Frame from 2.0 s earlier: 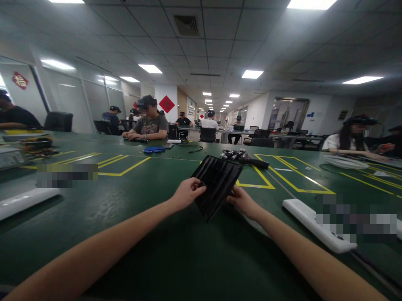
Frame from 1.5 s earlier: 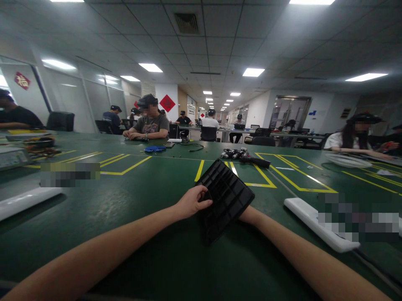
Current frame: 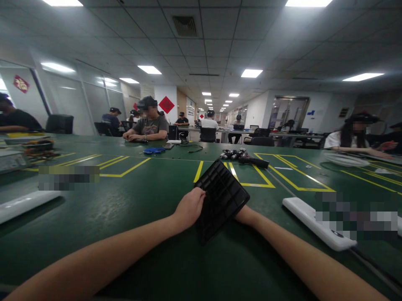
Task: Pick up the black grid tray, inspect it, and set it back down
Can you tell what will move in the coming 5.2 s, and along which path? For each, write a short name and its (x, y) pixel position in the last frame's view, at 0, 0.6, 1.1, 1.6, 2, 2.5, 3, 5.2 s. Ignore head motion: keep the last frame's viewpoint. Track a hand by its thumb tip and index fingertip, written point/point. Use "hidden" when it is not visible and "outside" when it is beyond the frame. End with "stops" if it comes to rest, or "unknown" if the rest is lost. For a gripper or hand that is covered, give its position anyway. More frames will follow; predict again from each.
black grid tray: (220, 198) (220, 199) (220, 199) (221, 199) (157, 172) (143, 178) stops
left hand: (204, 197)/(206, 200) (207, 195)/(206, 199) (199, 187)/(198, 188) (209, 199)/(205, 193) (160, 173)/(150, 178) (163, 173)/(167, 172) (192, 187)/(199, 185) (181, 222)/(188, 225)
right hand: (220, 204)/(209, 198) (218, 204)/(208, 197) (218, 204)/(208, 191) (218, 203)/(209, 194) (249, 187)/(248, 180) (238, 189)/(240, 178) (217, 205)/(216, 195) (250, 184)/(252, 184)

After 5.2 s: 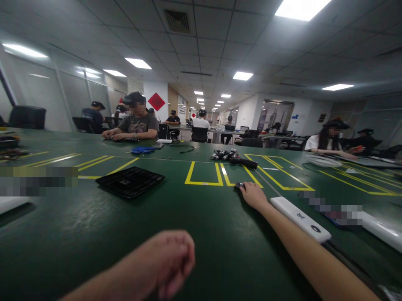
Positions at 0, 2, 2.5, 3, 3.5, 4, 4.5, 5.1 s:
black grid tray: (131, 181) (159, 170) (209, 200) (210, 204) stops
left hand: (173, 229)/(181, 232) (160, 175)/(154, 176) (204, 203)/(203, 196) (202, 202)/(199, 197) (194, 192)/(189, 199) (194, 203)/(198, 202) (195, 204)/(200, 201) (199, 201)/(199, 201)
right hand: (241, 187)/(243, 186) (237, 190)/(236, 183) (215, 209)/(211, 196) (210, 208)/(202, 199) (211, 209)/(203, 198) (210, 210)/(202, 203) (212, 210)/(204, 200) (212, 211)/(205, 208)

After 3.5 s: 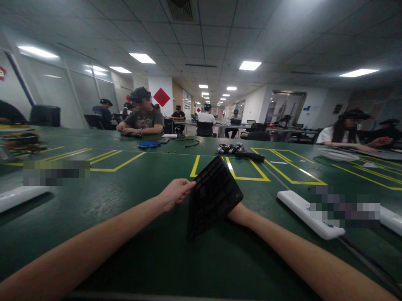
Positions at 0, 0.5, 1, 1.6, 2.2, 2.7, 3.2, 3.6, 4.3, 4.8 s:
black grid tray: (214, 195) (213, 195) (214, 195) (215, 195) (216, 195) (216, 196) (216, 195) (216, 196) (183, 158) (154, 165)
small black handheld device: hidden hidden hidden hidden hidden hidden hidden hidden (236, 166) (250, 173)
left hand: (197, 182)/(191, 190) (197, 194)/(200, 193) (198, 194)/(203, 192) (202, 191)/(202, 191) (203, 191)/(201, 196) (206, 189)/(203, 194) (202, 194)/(205, 191) (196, 185)/(195, 186) (179, 162)/(172, 164) (162, 164)/(153, 167)
right hand: (214, 200)/(206, 189) (213, 200)/(205, 193) (215, 200)/(207, 190) (216, 202)/(208, 199) (216, 202)/(208, 198) (216, 200)/(207, 194) (214, 202)/(208, 194) (215, 202)/(207, 196) (235, 170)/(235, 166) (248, 175)/(253, 171)

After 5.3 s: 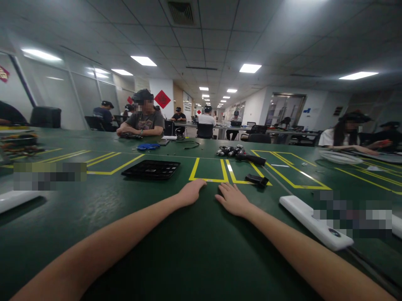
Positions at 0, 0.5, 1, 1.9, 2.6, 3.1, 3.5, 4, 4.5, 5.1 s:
black grid tray: (151, 170) (151, 170) (151, 170) hidden (217, 176) (218, 185) (221, 192) (224, 193) stops
small black handheld device: (257, 181) (257, 181) (257, 181) (254, 179) (232, 187) (233, 192) hidden hidden hidden hidden
left hand: (197, 189)/(207, 185) (215, 204)/(219, 202) (202, 185)/(197, 184) unknown
right hand: (215, 195)/(218, 185) (226, 185)/(226, 179) (250, 183)/(253, 178) (252, 182)/(253, 178) (225, 190)/(222, 182) (224, 196)/(220, 188) (223, 198)/(216, 189) (222, 198)/(215, 187) stops

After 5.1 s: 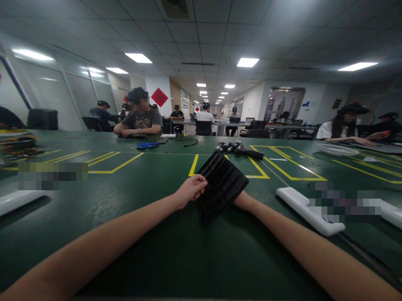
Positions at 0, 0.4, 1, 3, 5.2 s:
black grid tray: (220, 185) (220, 184) (220, 185) (146, 165) (146, 165)
left hand: (209, 184)/(206, 184) (207, 182)/(205, 188) (207, 185)/(207, 184) (155, 165)/(146, 167) unknown
right hand: (218, 189)/(210, 180) (218, 189)/(210, 180) (218, 189)/(211, 181) (243, 175)/(241, 171) (239, 174)/(238, 168)

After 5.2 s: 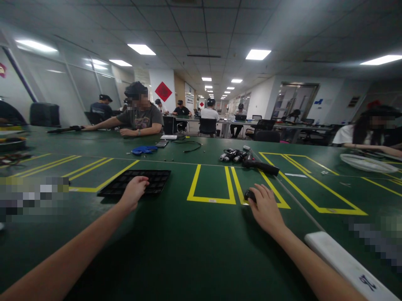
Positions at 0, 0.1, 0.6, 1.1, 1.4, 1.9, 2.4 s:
black grid tray: (136, 184) (136, 184) (136, 184) (136, 184) (136, 184) (137, 184) (157, 179)
right hand: (251, 199)/(250, 189) (250, 199)/(250, 189) (253, 197)/(253, 189) (250, 199)/(254, 187) (254, 200)/(258, 187) (253, 200)/(257, 189) (251, 200)/(250, 190)

